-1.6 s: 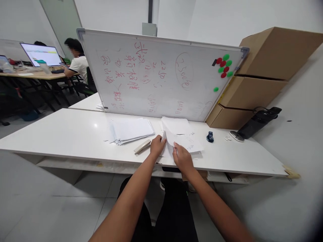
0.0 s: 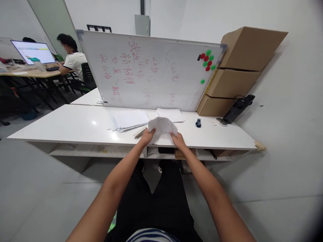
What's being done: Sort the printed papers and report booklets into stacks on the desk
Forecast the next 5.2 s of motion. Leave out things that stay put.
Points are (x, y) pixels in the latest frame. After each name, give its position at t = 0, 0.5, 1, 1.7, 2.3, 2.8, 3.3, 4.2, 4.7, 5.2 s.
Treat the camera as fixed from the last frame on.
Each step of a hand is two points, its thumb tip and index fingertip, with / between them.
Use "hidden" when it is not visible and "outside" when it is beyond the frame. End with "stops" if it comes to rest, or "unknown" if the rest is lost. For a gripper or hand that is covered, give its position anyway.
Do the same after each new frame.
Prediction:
paper set with handwritten notes: (163, 129) (162, 129) (163, 128) (163, 130) (159, 136) (160, 136) (159, 135) (159, 136) (166, 134) (180, 139)
left hand: (155, 128)/(156, 131) (154, 130)/(152, 130) (153, 131)/(152, 130) (141, 134)/(139, 131) (144, 127)/(140, 118) (145, 126)/(141, 119) (141, 123)/(139, 119) (144, 128)/(145, 122) (137, 125)/(138, 125) (139, 136)/(138, 134)
right hand: (172, 131)/(170, 130) (170, 134)/(170, 132) (171, 133)/(171, 131) (171, 134)/(172, 133) (168, 137)/(168, 135) (168, 137)/(168, 135) (168, 136)/(167, 135) (166, 139)/(166, 137) (174, 138)/(175, 134) (186, 148)/(187, 146)

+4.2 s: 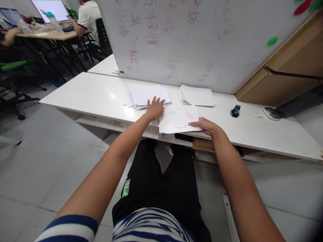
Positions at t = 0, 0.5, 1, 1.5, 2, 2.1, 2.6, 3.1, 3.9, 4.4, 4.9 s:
paper set with handwritten notes: (179, 119) (190, 118) (208, 128) (175, 92) (149, 94) stops
left hand: (162, 108)/(164, 100) (155, 103)/(156, 103) (155, 116)/(155, 114) (158, 119)/(155, 110) (156, 114)/(152, 112) (156, 113)/(152, 112) (156, 115)/(151, 113) (156, 115)/(152, 113) (156, 113)/(151, 113) (156, 113)/(151, 113) (154, 112)/(152, 106)
right hand: (188, 124)/(187, 121) (199, 124)/(201, 120) (213, 140)/(214, 137) (184, 99)/(185, 97) (173, 90)/(177, 84) (181, 94)/(185, 87) (187, 102)/(187, 99) (182, 101)/(187, 99) (187, 97)/(188, 100) (187, 98)/(187, 101) (198, 105)/(194, 106)

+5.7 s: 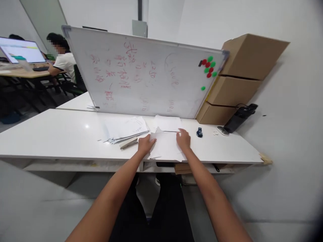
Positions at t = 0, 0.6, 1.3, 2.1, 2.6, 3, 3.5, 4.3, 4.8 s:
white printed paper set: (167, 145) (166, 148) (167, 143) (163, 144) (162, 144) (162, 145) (163, 145) (163, 144) (168, 172)
left hand: (155, 141)/(151, 143) (155, 141)/(150, 144) (153, 139)/(151, 140) (153, 141)/(151, 139) (150, 142)/(147, 138) (151, 142)/(148, 138) (157, 144)/(156, 143) (155, 145)/(154, 149) (135, 144)/(132, 143)
right hand: (177, 136)/(178, 132) (176, 131)/(181, 130) (187, 141)/(185, 141) (174, 145)/(190, 139) (176, 142)/(176, 137) (173, 143)/(173, 139) (172, 143)/(171, 142) (173, 146)/(172, 144) (177, 178)/(176, 177)

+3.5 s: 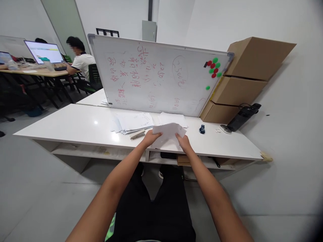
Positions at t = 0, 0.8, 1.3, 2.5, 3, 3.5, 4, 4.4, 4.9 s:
beige stapler: (138, 135) (138, 135) (141, 136) hidden hidden hidden (149, 139) stops
white printed paper set: (168, 135) (168, 134) (171, 157) (161, 152) (160, 152) (162, 151) (170, 156) (185, 164) (184, 165)
left hand: (162, 133)/(162, 133) (161, 134)/(160, 138) (143, 133)/(141, 132) (152, 130)/(148, 124) (152, 131)/(150, 127) (153, 131)/(153, 128) (153, 128)/(150, 126) (153, 127)/(150, 125) (152, 125)/(149, 121)
right hand: (176, 134)/(175, 134) (177, 136)/(176, 135) (179, 161)/(178, 162) (168, 155)/(170, 155) (168, 154)/(168, 154) (168, 154)/(169, 153) (178, 158)/(178, 156) (194, 166)/(192, 158) (193, 167)/(191, 159)

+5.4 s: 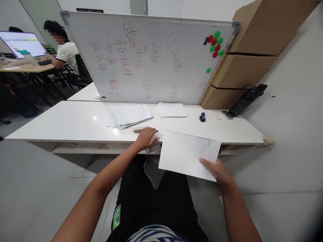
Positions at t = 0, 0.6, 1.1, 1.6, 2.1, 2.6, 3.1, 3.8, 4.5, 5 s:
white printed paper set: (189, 155) (159, 111) (135, 115) stops
plain white paper set: (172, 110) (172, 110) (172, 110) (172, 110) (172, 110) (172, 110) (173, 112) (169, 144) (169, 151) (166, 152)
left hand: (157, 137)/(158, 131) (162, 146)/(169, 135) (161, 139)/(168, 136) (160, 142)/(169, 134) (160, 143)/(169, 134) (160, 143)/(169, 134) (160, 144)/(169, 134) (162, 155)/(165, 156) (153, 155)/(155, 159) (154, 153)/(153, 154)
right hand: (201, 158)/(198, 153) (166, 114)/(168, 111) (154, 110)/(156, 105) (164, 116)/(165, 113) (165, 114)/(166, 111) (165, 114)/(165, 115) (167, 114)/(167, 114) (165, 166)/(163, 161) (181, 155)/(182, 154) (181, 152)/(180, 151)

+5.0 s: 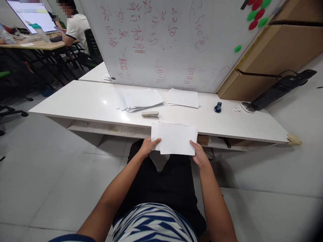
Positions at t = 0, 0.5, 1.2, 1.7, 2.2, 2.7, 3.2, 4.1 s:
plain white paper set: (174, 138) (173, 136) (172, 135) (182, 110) (176, 113) (179, 112) (177, 113) (172, 127)
left hand: (161, 139)/(159, 140) (161, 136)/(159, 137) (165, 139)/(163, 137) (166, 114)/(165, 112) (166, 112)/(165, 111) (170, 111)/(169, 112) (168, 112)/(168, 115) (160, 108)/(156, 99)
right hand: (189, 140)/(187, 139) (189, 135)/(186, 135) (185, 137)/(185, 133) (193, 114)/(195, 109) (186, 116)/(187, 113) (185, 116)/(186, 115) (182, 119)/(182, 118) (180, 131)/(180, 129)

